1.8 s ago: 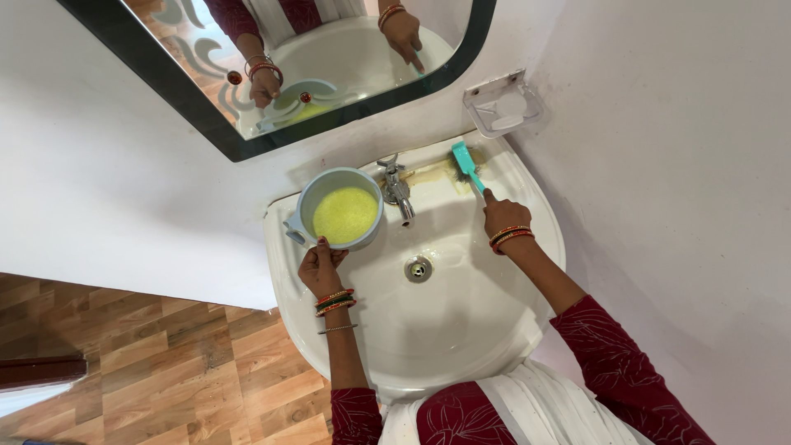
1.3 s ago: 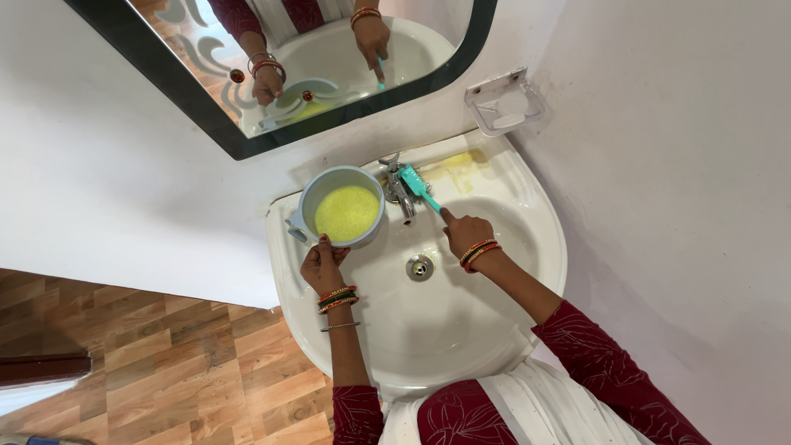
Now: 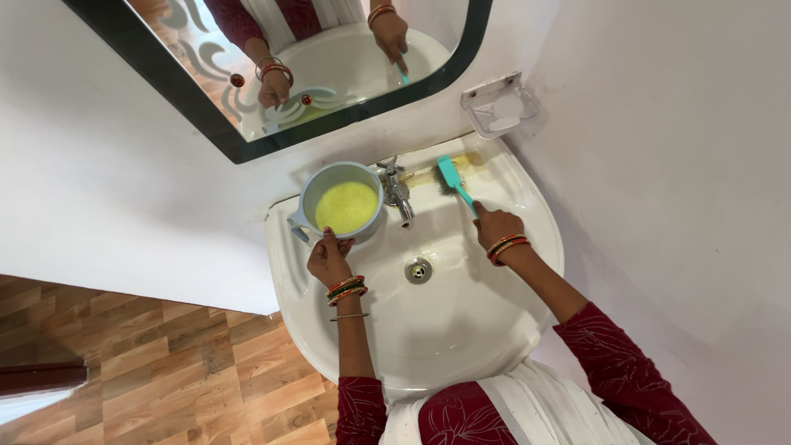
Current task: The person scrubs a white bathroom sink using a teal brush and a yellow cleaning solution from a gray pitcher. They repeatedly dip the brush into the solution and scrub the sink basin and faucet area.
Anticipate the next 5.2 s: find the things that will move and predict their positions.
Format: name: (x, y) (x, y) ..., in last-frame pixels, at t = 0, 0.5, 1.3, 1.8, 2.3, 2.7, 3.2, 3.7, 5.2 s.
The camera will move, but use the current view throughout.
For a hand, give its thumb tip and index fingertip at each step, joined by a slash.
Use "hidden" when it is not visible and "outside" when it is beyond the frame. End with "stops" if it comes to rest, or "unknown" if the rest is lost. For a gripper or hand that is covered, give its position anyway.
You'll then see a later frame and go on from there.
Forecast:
teal scrub brush: (461, 190) (431, 200) (430, 200) (432, 191) (461, 190) (442, 192) (442, 193) (440, 195) (433, 197)
left hand: (326, 228)/(341, 238) (328, 224)/(344, 233) (339, 218)/(353, 227) (340, 217)/(353, 228) (340, 217)/(353, 228) (339, 232)/(346, 233) (277, 386)/(282, 383) (282, 383)/(288, 381) (287, 363)/(294, 369)
right hand: (477, 222)/(478, 202) (452, 230)/(449, 214) (451, 225)/(448, 211) (450, 219)/(447, 200) (477, 217)/(476, 199) (463, 224)/(460, 203) (463, 225)/(460, 204) (462, 228)/(459, 206) (456, 229)/(452, 209)

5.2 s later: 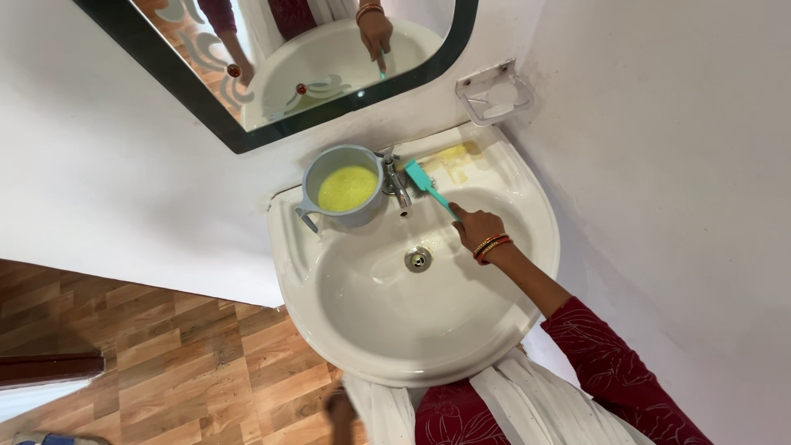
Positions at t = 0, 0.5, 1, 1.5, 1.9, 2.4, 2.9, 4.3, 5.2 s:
teal scrub brush: (433, 192) (424, 191) (436, 184) (449, 189) (431, 197) (453, 182) (438, 201) (443, 185) (439, 185)
left hand: (289, 356)/(296, 362) (347, 233)/(345, 232) (352, 223)/(345, 229) (355, 214)/(355, 226) (353, 214)/(358, 226) (350, 215)/(354, 231) stops
right hand: (456, 223)/(452, 203) (442, 220)/(440, 201) (451, 212)/(450, 196) (468, 215)/(467, 200) (454, 225)/(451, 209) (469, 213)/(468, 192) (463, 231)/(458, 212) (459, 217)/(459, 196) (458, 213)/(455, 197)

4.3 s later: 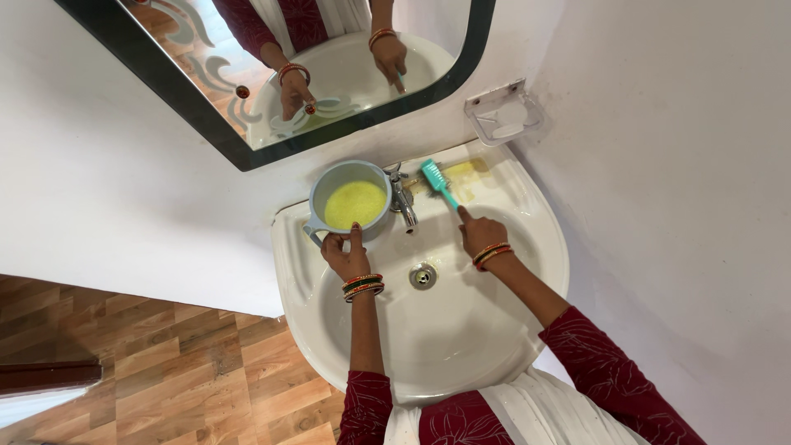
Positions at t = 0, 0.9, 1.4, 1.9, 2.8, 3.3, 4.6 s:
teal scrub brush: (446, 194) (442, 194) (460, 206) (430, 204) (435, 204) (485, 180) (461, 189)
right hand: (462, 227)/(462, 206) (461, 223)/(459, 207) (485, 230)/(478, 217) (455, 234)/(450, 217) (457, 235)/(454, 216) (503, 212)/(500, 194) (473, 216)/(476, 205)

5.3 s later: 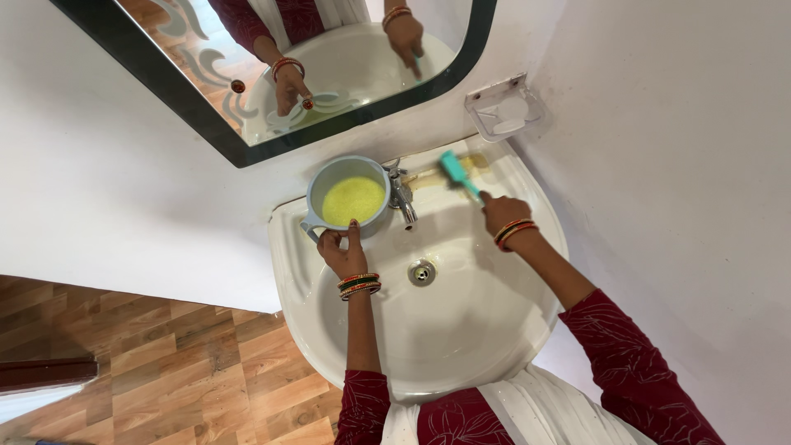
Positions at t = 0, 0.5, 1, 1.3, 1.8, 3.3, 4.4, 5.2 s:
teal scrub brush: (467, 183) (453, 188) (462, 185) (490, 175) (432, 199) (432, 208) (454, 206) (429, 202)
right hand: (485, 211)/(483, 195) (470, 223)/(465, 198) (480, 213)/(479, 197) (500, 206)/(505, 192) (455, 226)/(452, 208) (458, 237)/(453, 219) (481, 234)/(475, 214) (453, 232)/(449, 212)

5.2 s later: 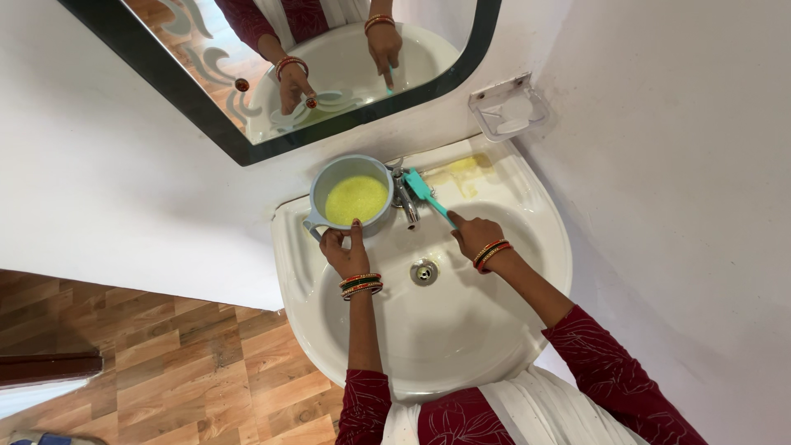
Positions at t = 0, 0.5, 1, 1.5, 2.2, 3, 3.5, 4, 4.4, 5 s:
teal scrub brush: (433, 201) (495, 175) (434, 200) (477, 183) (438, 198) (463, 186) (451, 190) (477, 182) (434, 201) (464, 198)
right hand: (456, 232)/(452, 212) (507, 208)/(510, 189) (458, 231)/(456, 211) (495, 215)/(493, 195) (460, 234)/(458, 212) (477, 221)/(479, 199) (472, 224)/(470, 201) (487, 215)/(490, 194) (460, 231)/(454, 211) (478, 237)/(479, 213)

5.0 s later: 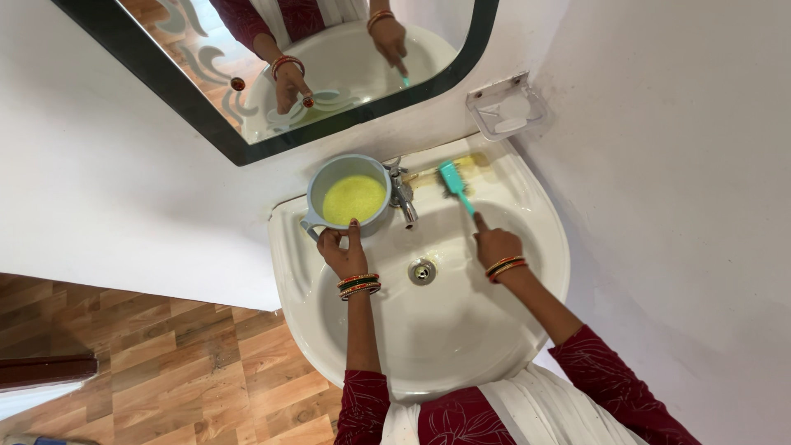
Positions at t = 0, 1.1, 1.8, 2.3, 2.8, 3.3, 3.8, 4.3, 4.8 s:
teal scrub brush: (462, 197) (448, 218) (464, 238) (409, 234) (381, 218) (399, 220) (390, 215) (398, 214) (410, 225)
gray plastic pitcher: (350, 195) (351, 193) (343, 209) (331, 217) (332, 216) stops
left hand: (355, 222)/(350, 234) (355, 219)/(349, 232) (335, 237)/(334, 243) (327, 249)/(331, 255) (327, 245)/(334, 257) (328, 244)/(334, 254) (327, 243)/(334, 253) (332, 240)/(338, 252) (334, 239)/(339, 252)
right hand: (476, 236)/(478, 212) (468, 261)/(467, 236) (489, 275)/(484, 251) (436, 263)/(429, 241) (398, 245)/(397, 226) (411, 246)/(412, 232) (405, 245)/(404, 228) (416, 248)/(412, 227) (431, 261)/(428, 241)

